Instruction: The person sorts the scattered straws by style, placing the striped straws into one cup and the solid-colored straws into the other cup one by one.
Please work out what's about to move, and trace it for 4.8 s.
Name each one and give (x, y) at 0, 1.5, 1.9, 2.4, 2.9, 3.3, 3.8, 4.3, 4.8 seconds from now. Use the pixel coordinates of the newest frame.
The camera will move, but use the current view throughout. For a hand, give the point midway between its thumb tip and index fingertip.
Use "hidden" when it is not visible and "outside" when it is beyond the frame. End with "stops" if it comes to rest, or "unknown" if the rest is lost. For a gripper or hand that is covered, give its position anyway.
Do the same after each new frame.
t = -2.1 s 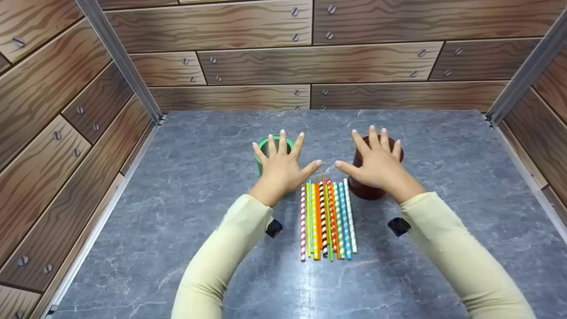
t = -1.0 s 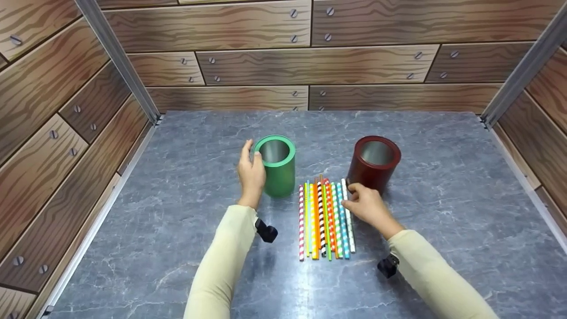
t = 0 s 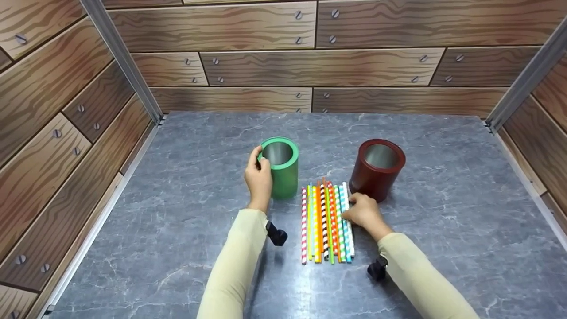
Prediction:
white patterned straw: (349, 220) (323, 160) (318, 136) (311, 126) (294, 144) (289, 152) (286, 157) (287, 159) (281, 155)
right hand: (354, 211) (329, 152) (326, 132) (321, 127) (304, 142) (298, 150) (296, 151) (303, 151) (325, 166)

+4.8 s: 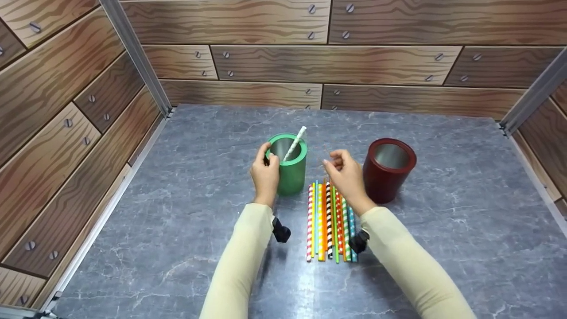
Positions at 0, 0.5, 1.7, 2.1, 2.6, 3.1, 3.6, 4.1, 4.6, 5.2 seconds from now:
blue and white striped straw: (352, 224) (352, 224) (347, 224) (349, 224) (347, 222) (346, 210) (344, 192) (343, 164) (336, 142) (329, 128)
right hand: (334, 163) (349, 188) (356, 203) (357, 205) (353, 199) (354, 187) (354, 167) (356, 144) (356, 127) (351, 120)

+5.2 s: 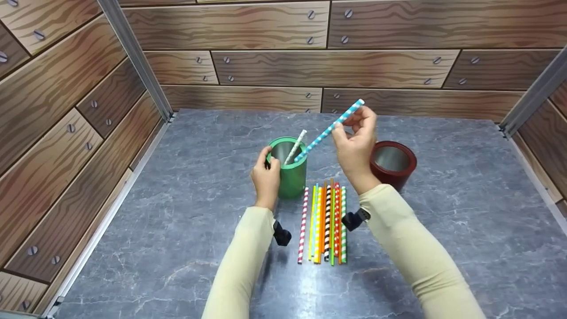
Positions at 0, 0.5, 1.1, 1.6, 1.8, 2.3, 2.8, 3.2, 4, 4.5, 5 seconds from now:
blue and white striped straw: (329, 131) (315, 140) (301, 152) (299, 156) stops
right hand: (351, 123) (339, 134) (318, 148) (312, 156) (311, 157) (314, 158) (328, 162) (342, 172) (349, 202) stops

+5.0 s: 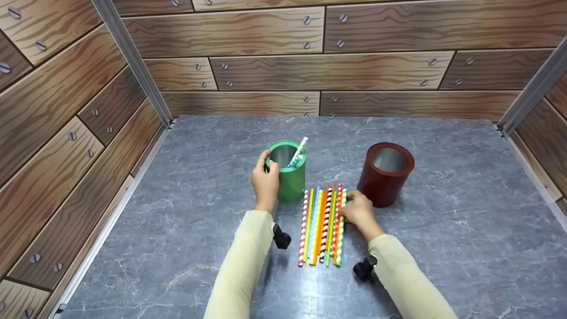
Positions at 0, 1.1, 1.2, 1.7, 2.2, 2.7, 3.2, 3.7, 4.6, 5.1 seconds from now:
green and white striped straw: (341, 228) (338, 214) (338, 211) (336, 201) (337, 178) (338, 158) (334, 147) (318, 152) (301, 161) (297, 163)
right hand: (350, 206) (349, 192) (349, 190) (350, 178) (356, 159) (361, 147) (359, 144) (343, 147) (318, 159) (313, 164)

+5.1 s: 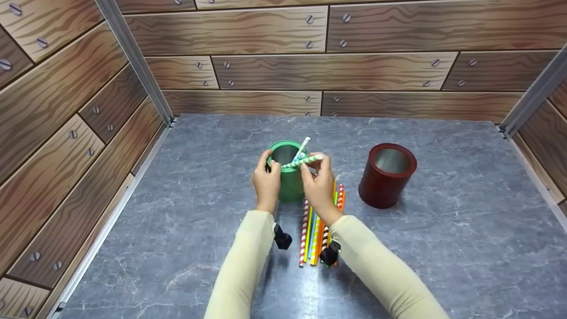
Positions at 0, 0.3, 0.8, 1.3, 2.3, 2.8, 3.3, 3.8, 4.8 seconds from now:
green and white striped straw: (299, 163) (284, 164) stops
red and white striped straw: (341, 195) (341, 195) (341, 195) (341, 195) (341, 195) (335, 222) (340, 221) (341, 218) (338, 197)
right hand: (315, 164) (316, 167) (329, 171) (337, 187) (343, 208) (343, 211) (344, 209) (348, 207) (348, 187)

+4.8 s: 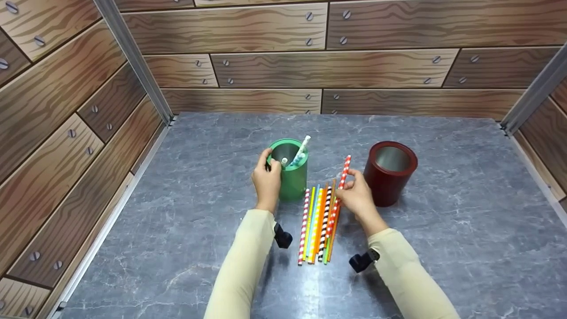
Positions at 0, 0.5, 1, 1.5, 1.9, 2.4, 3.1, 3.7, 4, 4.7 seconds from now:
red and white striped straw: (338, 196) (340, 175) (345, 156) (338, 150) (324, 152) (311, 158) (305, 164) (289, 160) stops
right hand: (348, 185) (351, 168) (356, 153) (346, 151) (335, 155) (321, 157) (314, 164) (319, 166) (329, 168) (334, 187)

